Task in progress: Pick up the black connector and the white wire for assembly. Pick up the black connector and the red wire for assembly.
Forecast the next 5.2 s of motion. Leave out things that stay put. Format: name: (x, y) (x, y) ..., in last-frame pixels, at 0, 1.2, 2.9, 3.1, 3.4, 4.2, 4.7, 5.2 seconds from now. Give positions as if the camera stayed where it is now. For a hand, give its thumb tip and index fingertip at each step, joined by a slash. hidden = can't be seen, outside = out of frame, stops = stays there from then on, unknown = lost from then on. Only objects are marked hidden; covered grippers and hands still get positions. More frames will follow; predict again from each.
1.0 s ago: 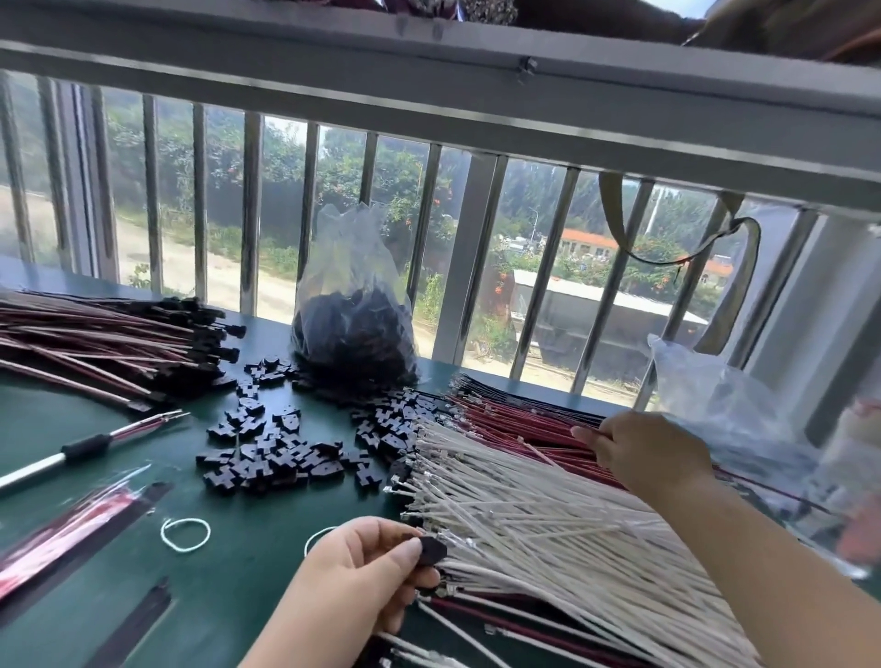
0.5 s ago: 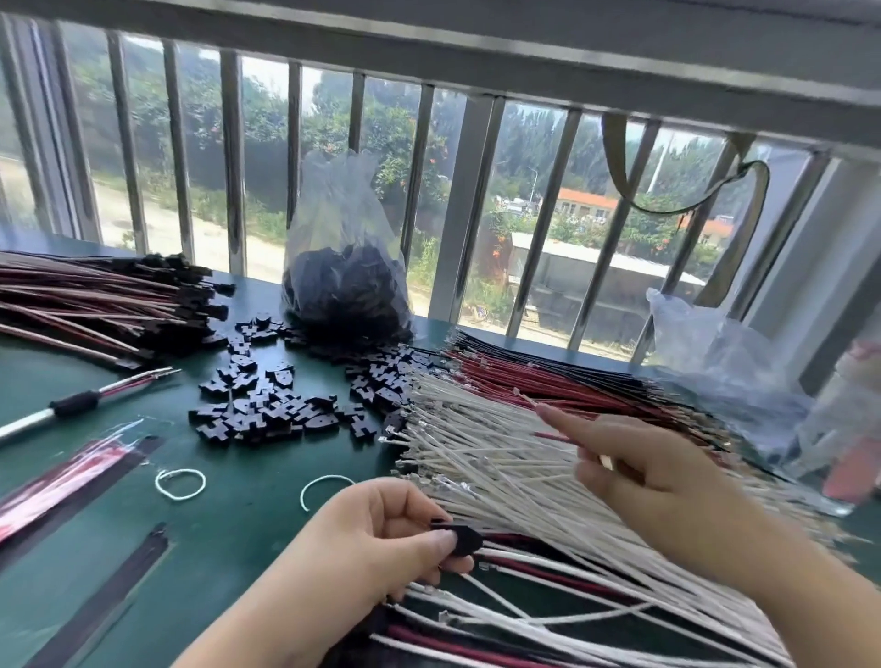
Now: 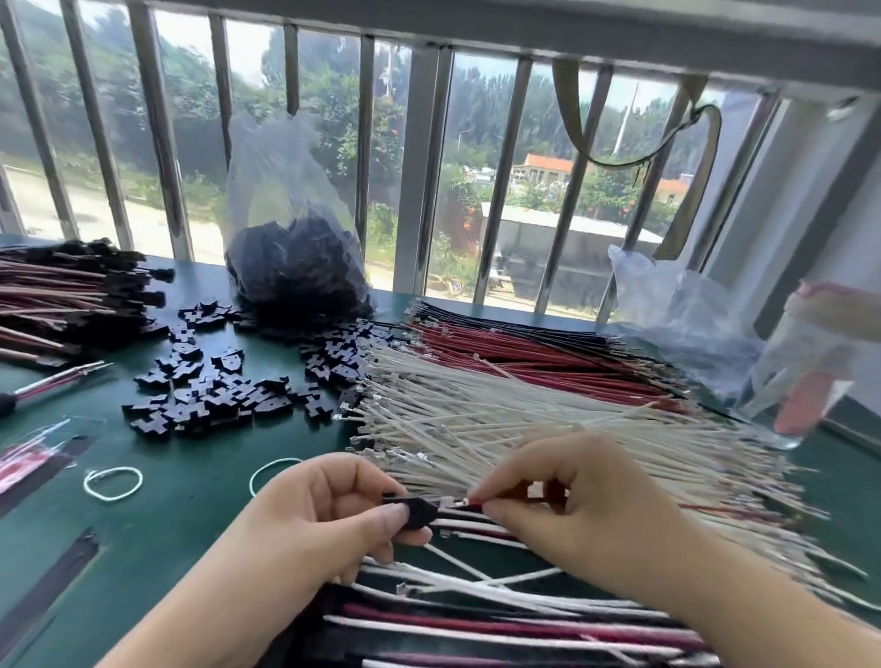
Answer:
red wire: (551, 500) (602, 520) hidden hidden (598, 517) (643, 526) (619, 531) (610, 537)
black wire: hidden hidden hidden hidden (650, 508) (643, 512) (633, 515) (629, 512)
white wire: (496, 530) (471, 540) hidden hidden (495, 534) (479, 540) (501, 543) (491, 543)
right hand: (480, 506)/(460, 507) (468, 527)/(445, 521) unknown

